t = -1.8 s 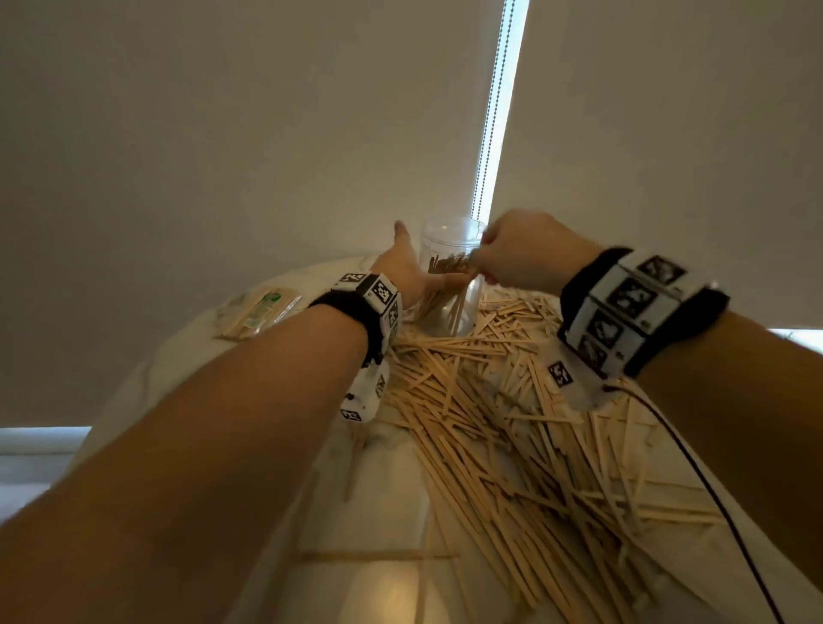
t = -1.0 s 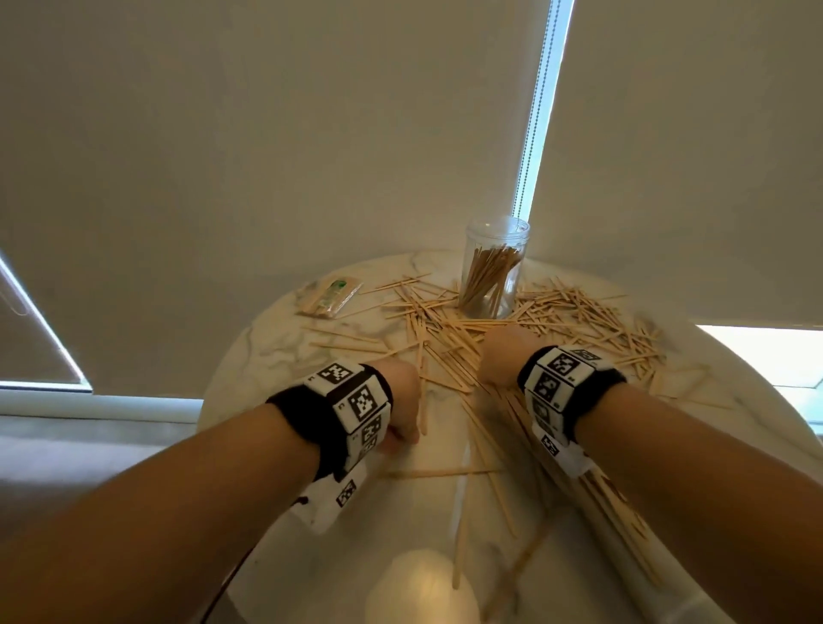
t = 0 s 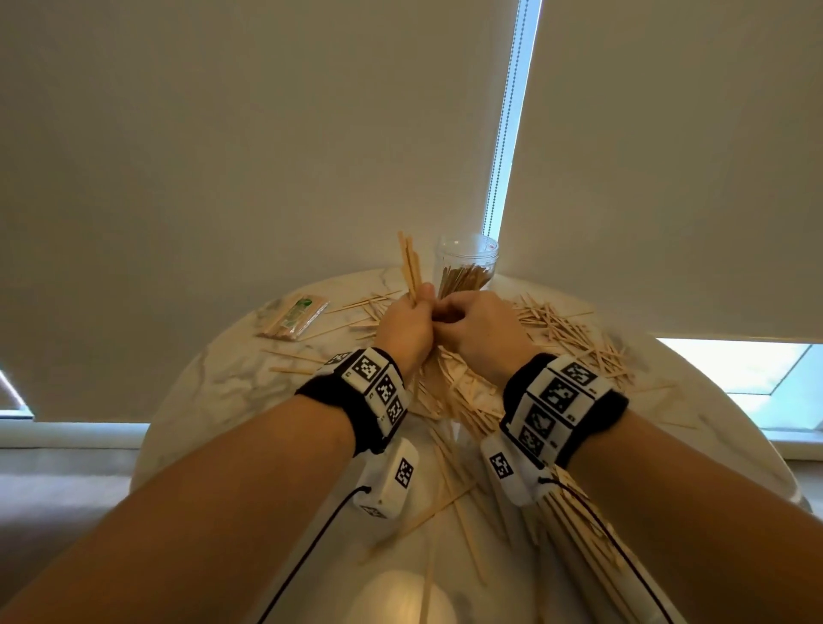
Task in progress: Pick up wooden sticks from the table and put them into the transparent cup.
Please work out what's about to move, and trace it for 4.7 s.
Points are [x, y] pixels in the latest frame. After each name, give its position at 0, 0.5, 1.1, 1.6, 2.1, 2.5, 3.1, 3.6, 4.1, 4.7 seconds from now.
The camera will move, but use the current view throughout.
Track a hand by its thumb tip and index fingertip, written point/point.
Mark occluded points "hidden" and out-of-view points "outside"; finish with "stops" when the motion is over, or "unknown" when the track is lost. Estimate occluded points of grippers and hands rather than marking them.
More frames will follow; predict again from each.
bundle of wooden sticks: [415, 291] [380, 278] [416, 317] [447, 391] hidden hidden hidden [425, 457] [413, 412] [434, 338]
left hand: [428, 279]/[447, 309] [377, 242]/[394, 269] [435, 289]/[442, 316] [468, 404]/[440, 422] [449, 497]/[422, 482] [447, 453]/[430, 479] [465, 451]/[440, 444] [448, 427]/[433, 446] [425, 392]/[437, 404] [444, 323]/[460, 331]
right hand: [425, 323]/[424, 316] [424, 377]/[431, 385] [433, 345]/[436, 369] [530, 571]/[615, 555] [530, 538]/[569, 520] [530, 519]/[551, 519] [520, 459]/[526, 454] [539, 462]/[546, 461] [537, 427]/[536, 435] [542, 365]/[541, 374]

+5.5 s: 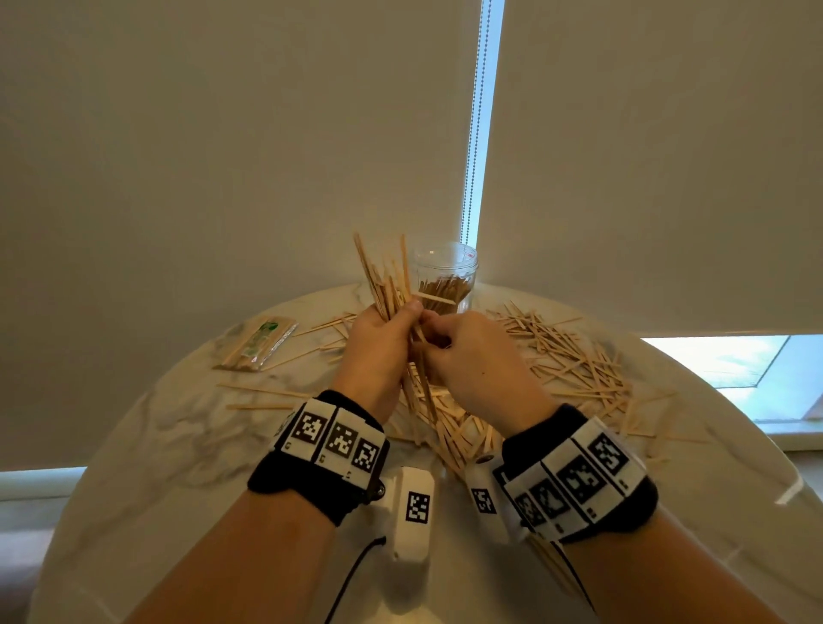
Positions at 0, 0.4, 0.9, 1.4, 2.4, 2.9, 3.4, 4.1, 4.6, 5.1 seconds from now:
bundle of wooden sticks: [403, 324] [398, 327] [381, 322] [346, 327] [431, 323] [456, 334] [453, 340] [352, 313] [362, 310] [407, 317]
left hand: [415, 302]/[429, 310] [410, 313]/[424, 308] [381, 303]/[392, 304] [324, 289]/[345, 305] [459, 308]/[455, 345] [499, 345]/[471, 370] [489, 348]/[475, 366] [334, 262]/[359, 293] [351, 265]/[380, 301] [430, 294]/[453, 298]
right hand: [415, 335]/[406, 336] [455, 314]/[449, 281] [406, 373]/[422, 356] [428, 402]/[437, 408] [479, 246]/[499, 200] [477, 259]/[456, 264] [457, 282]/[451, 232] [396, 385]/[399, 381] [415, 376]/[416, 379] [417, 340]/[425, 356]

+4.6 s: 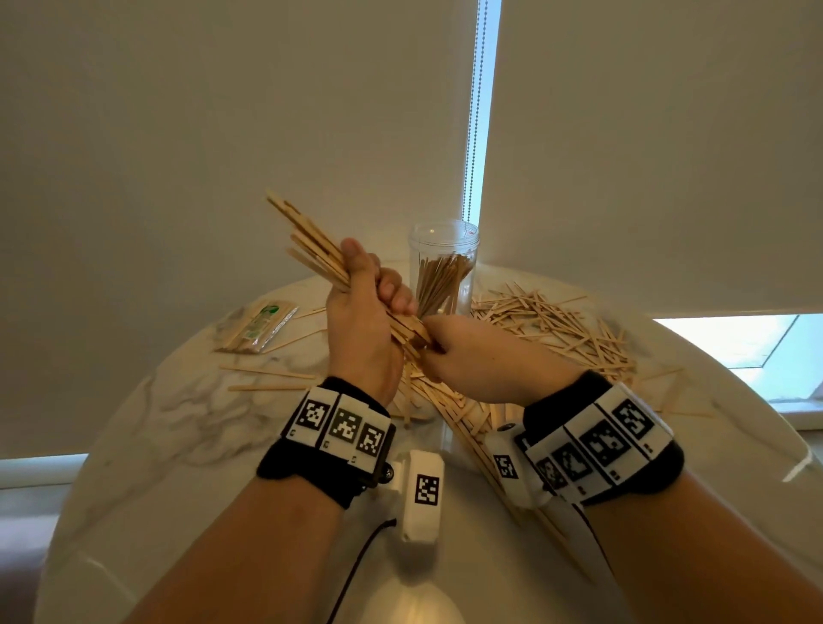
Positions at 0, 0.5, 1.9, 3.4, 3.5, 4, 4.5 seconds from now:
bundle of wooden sticks: [360, 286] [406, 292] [445, 324] [432, 260] [440, 264] hidden hidden
left hand: [347, 240]/[378, 276] [430, 268]/[452, 272] [423, 268]/[428, 292] [454, 274]/[420, 237] [457, 273]/[416, 233] [419, 312]/[385, 311] [394, 413]/[354, 402]
right hand: [415, 352]/[416, 356] [417, 316]/[426, 332] [449, 341]/[446, 339] [429, 242]/[435, 239] [427, 222]/[446, 227] [455, 371]/[507, 386] [454, 443]/[478, 427]

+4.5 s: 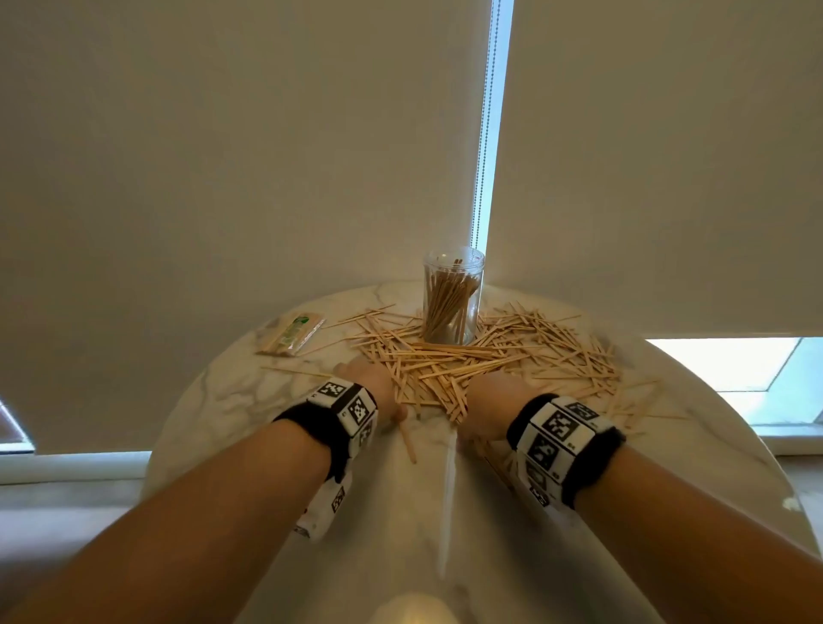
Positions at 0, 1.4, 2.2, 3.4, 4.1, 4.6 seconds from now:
bundle of wooden sticks: hidden hidden [440, 378] [403, 333] [370, 310] [349, 307]
left hand: [409, 407]/[375, 398] [392, 372]/[385, 377] [464, 334]/[457, 375] [423, 302]/[433, 329] [375, 274]/[384, 282] [349, 262]/[362, 298]
right hand: [459, 432]/[480, 420] [474, 415]/[486, 415] [452, 385]/[452, 388] [433, 328]/[427, 340] [421, 391]/[424, 411] [390, 471]/[426, 446]

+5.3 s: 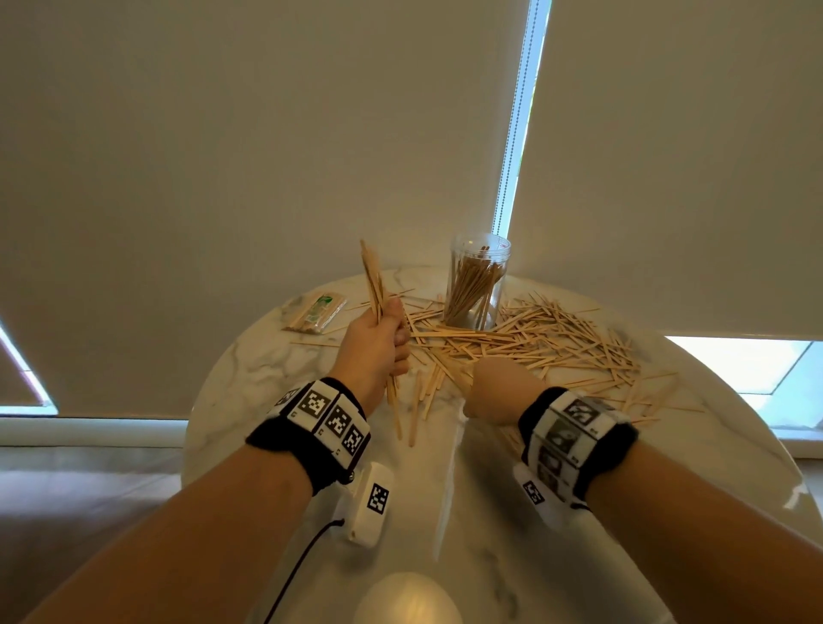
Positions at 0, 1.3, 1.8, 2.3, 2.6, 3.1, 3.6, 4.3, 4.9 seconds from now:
bundle of wooden sticks: [383, 322] [466, 332] [400, 331] [410, 339] [416, 344] [426, 351] [431, 353] [451, 319] [391, 274]
left hand: [397, 299]/[402, 323] [496, 310]/[488, 342] [421, 351]/[402, 362] [445, 380]/[424, 375] [444, 380]/[429, 386] [431, 357]/[444, 372] [447, 330]/[455, 336] [461, 296]/[477, 314] [390, 245]/[402, 266]
right hand: [464, 401]/[472, 397] [475, 258]/[457, 269] [438, 498]/[471, 486] [490, 393]/[503, 395] [483, 398]/[487, 393] [497, 394]/[506, 397] [502, 368]/[504, 375] [461, 341]/[462, 341] [484, 385]/[479, 402]

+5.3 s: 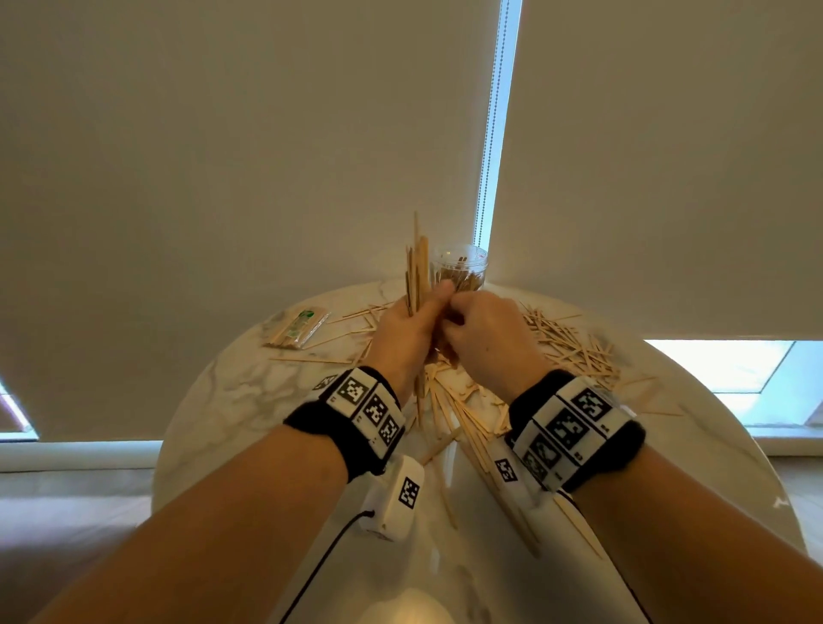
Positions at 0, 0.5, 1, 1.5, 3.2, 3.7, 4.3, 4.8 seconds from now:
bundle of wooden sticks: [419, 309] [392, 275] [463, 325] [472, 331] [510, 242] [460, 279] [463, 294] [463, 296]
left hand: [447, 283]/[451, 311] [393, 245]/[411, 268] [483, 328]/[476, 347] [500, 351]/[488, 347] [474, 263]/[425, 238] [472, 287]/[433, 245] [465, 290]/[430, 246] [472, 294]/[428, 267]
right hand: [438, 313]/[430, 325] [417, 343]/[417, 359] [521, 220]/[505, 216] [466, 282]/[480, 314] [520, 215]/[519, 247] [443, 248]/[464, 247] [448, 272]/[454, 268] [460, 282]/[479, 294]

